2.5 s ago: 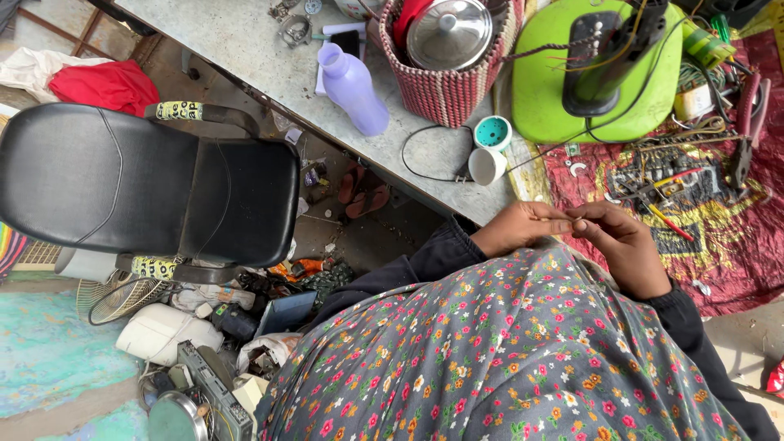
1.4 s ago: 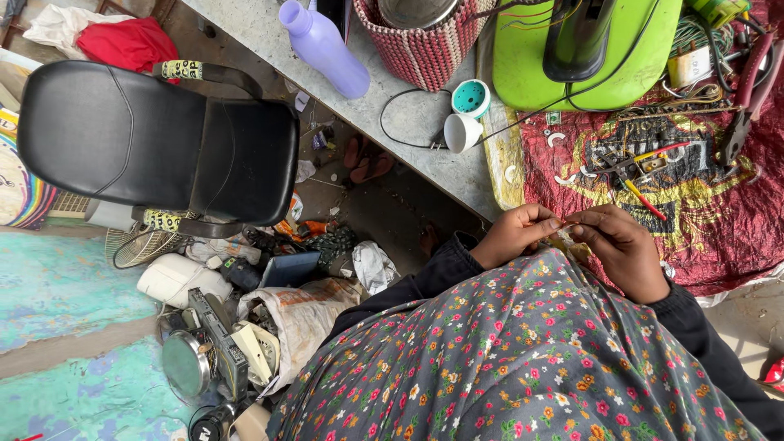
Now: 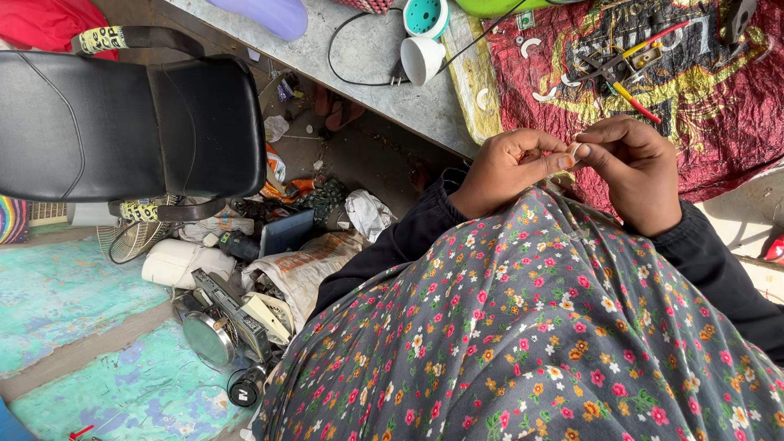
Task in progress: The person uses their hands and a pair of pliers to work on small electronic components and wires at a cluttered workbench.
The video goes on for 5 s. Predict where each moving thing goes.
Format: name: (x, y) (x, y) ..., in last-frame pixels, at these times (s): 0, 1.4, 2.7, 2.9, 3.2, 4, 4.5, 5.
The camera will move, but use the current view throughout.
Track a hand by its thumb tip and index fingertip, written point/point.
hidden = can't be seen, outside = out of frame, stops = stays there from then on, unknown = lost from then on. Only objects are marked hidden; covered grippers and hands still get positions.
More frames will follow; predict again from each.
small white plastic ring: (573, 152) (557, 161) (559, 151) (559, 146) (561, 145) (555, 154) (553, 155) (549, 159)
left hand: (565, 163)/(572, 153) (548, 166)/(551, 159) (547, 156)/(554, 152) (544, 151)/(555, 148) (555, 155)/(559, 147) (549, 157)/(550, 146) (549, 159)/(550, 148) (536, 160)/(544, 156)
right hand: (585, 148)/(590, 146) (565, 164)/(563, 155) (567, 161)/(569, 161) (573, 158)/(571, 153) (566, 159)/(571, 152) (560, 166)/(569, 161) (555, 168)/(561, 158) (556, 175)/(561, 169)

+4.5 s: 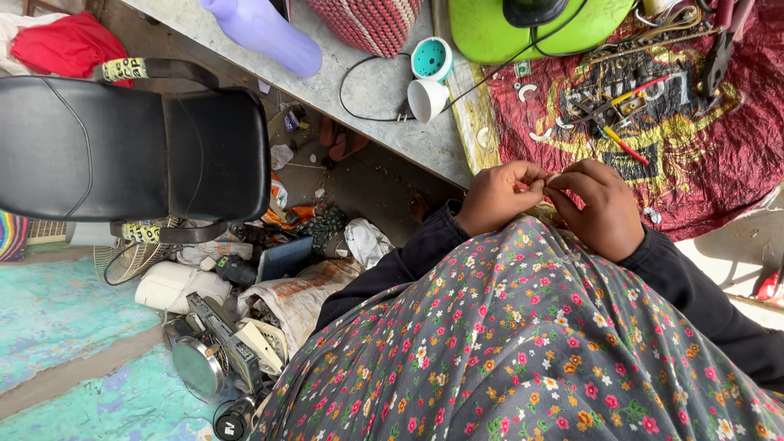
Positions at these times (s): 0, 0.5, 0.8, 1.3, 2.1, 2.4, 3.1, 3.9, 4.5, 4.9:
small white plastic ring: (546, 181) (543, 185) (544, 182) (554, 173) (564, 172) (570, 169) (570, 172) (561, 174) stops
bundle of copper wire: hidden hidden (512, 201) (512, 186) (520, 176) (508, 191) (524, 180) (518, 182) (515, 189) hidden
left hand: (543, 184)/(544, 175) (531, 185)/(539, 182) (524, 181)/(532, 181) (508, 160)/(514, 163) (551, 176)/(558, 168) (526, 155)/(530, 163) (554, 185)/(557, 179) (554, 183)/(557, 163) (555, 181)/(555, 164) (554, 187)/(556, 178)
right hand: (549, 193)/(554, 184) (550, 200)/(554, 194) (561, 191)/(556, 187) (569, 178)/(560, 170) (559, 196)/(568, 182) (562, 183)/(577, 179) (578, 173)/(578, 169) (571, 179)/(574, 176) (569, 176)/(568, 178) (575, 179)/(576, 177)

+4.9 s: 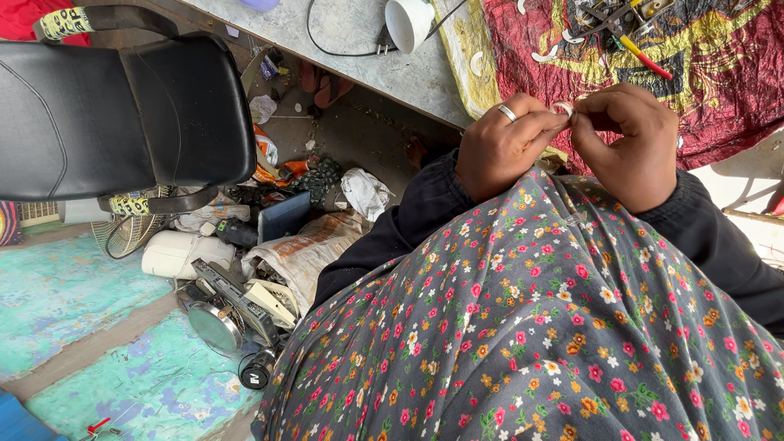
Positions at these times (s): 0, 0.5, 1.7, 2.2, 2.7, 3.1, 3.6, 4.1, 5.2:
small white plastic ring: (562, 109) (568, 121) (565, 123) (572, 126) (569, 115) (519, 89) (558, 116) (554, 120) (583, 137)
bundle of copper wire: hidden hidden hidden hidden hidden hidden (506, 132) (507, 140) (537, 138)
left hand: (559, 129)/(561, 119) (563, 137)/(560, 126) (560, 139)/(558, 133) (565, 142)/(561, 134) (551, 126)/(561, 119) (501, 96)/(508, 88) (549, 136)/(548, 122) (550, 141)/(543, 132) (574, 150)/(576, 147)
right hand: (584, 116)/(585, 114) (583, 119)/(587, 120) (581, 133)/(589, 131) (584, 135)/(590, 129) (609, 115)/(617, 125) (690, 101)/(690, 114) (569, 133)/(566, 128) (568, 133)/(573, 131) (612, 140)/(599, 143)

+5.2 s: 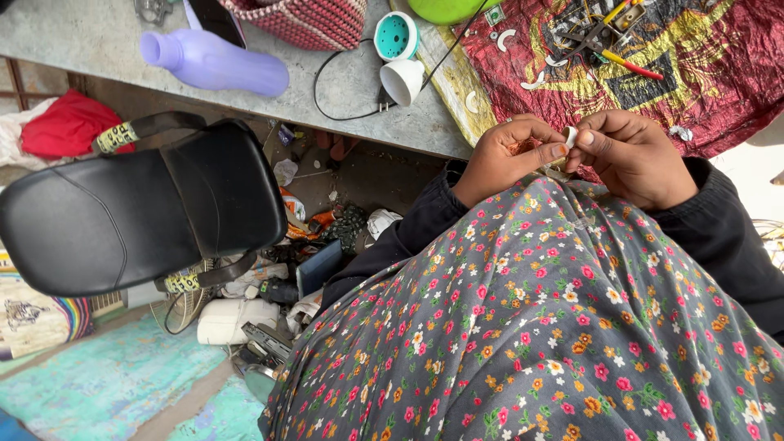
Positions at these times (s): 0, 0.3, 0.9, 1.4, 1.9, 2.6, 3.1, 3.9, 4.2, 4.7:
small white plastic ring: (570, 137) (573, 142) (543, 72) (548, 43) hidden hidden hidden (600, 107) (600, 107) (608, 79)
bundle of copper wire: (521, 147) (526, 144) hidden hidden (617, 55) hidden hidden outside outside (491, 117)
left hand: (558, 151)/(560, 148) (557, 150)/(564, 145) (522, 79)/(528, 83) (525, 40)/(562, 51) (526, 43)/(549, 37) outside outside (402, 96)/(436, 82) (427, 92)/(450, 80) (474, 103)/(494, 84)
right hand: (593, 135)/(581, 140) (598, 147)/(586, 154) (641, 125)/(641, 133) (550, 112)/(563, 69) (636, 42)/(635, 22) (578, 53)/outside (553, 30)/outside outside outside (534, 97)/(531, 42)

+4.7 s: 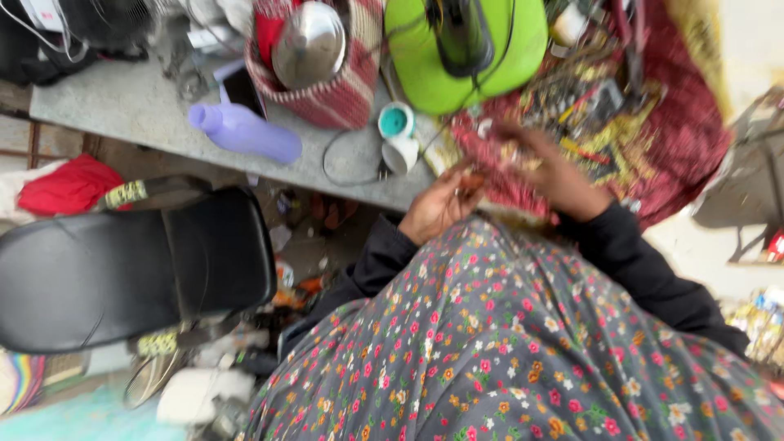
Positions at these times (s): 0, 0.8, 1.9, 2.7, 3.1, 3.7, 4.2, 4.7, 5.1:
small white plastic ring: (568, 159) (577, 120) hidden hidden hidden hidden hidden hidden hidden
bundle of copper wire: (469, 184) (452, 143) (549, 110) (615, 3) outside hidden hidden (710, 61) (586, 72)
left hand: (453, 172)/(472, 156) (454, 151)/(451, 129) (502, 135)/(507, 108) (437, 211)/(444, 203) (425, 218)/(432, 210) (423, 221)/(430, 213) (434, 205)/(442, 199) (402, 193)/(413, 189) (342, 174)/(352, 169)
right hand: (504, 171)/(500, 127) (590, 129)/(590, 132) (559, 109)/(551, 103) (629, 19)/outside outside outside outside outside/(748, 30) (621, 36)/(587, 7)

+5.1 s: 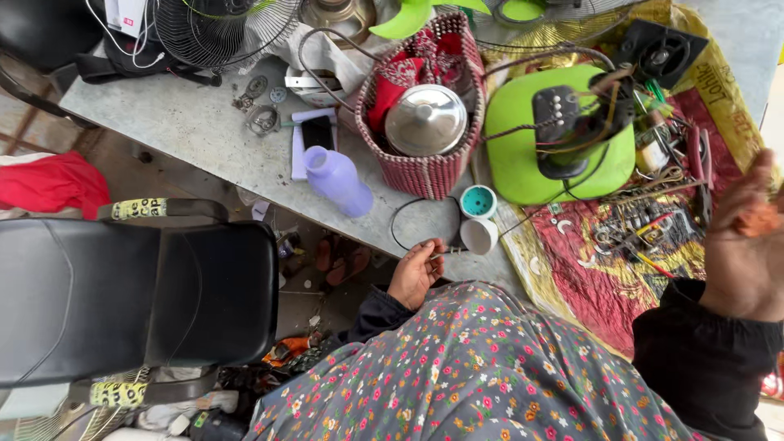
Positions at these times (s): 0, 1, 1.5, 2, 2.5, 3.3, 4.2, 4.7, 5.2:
bundle of copper wire: (760, 220) hidden hidden hidden (297, 85) hidden hidden hidden hidden
left hand: (428, 246)/(438, 243) (416, 235)/(434, 241) (370, 223)/(388, 223) (256, 184)/(273, 204) (253, 106)/(282, 99) (299, 237)/(307, 194) (467, 314)/(454, 250) (505, 338)/(505, 314) (496, 349)/(491, 331)
right hand: outside/(776, 172) (531, 201)/(512, 238) (415, 226)/(412, 218) (436, 247)/(433, 249) (474, 294)/(474, 294) (529, 223)/(492, 217) (512, 268)/(449, 268) (701, 337)/(689, 322) (593, 278)/(599, 263)

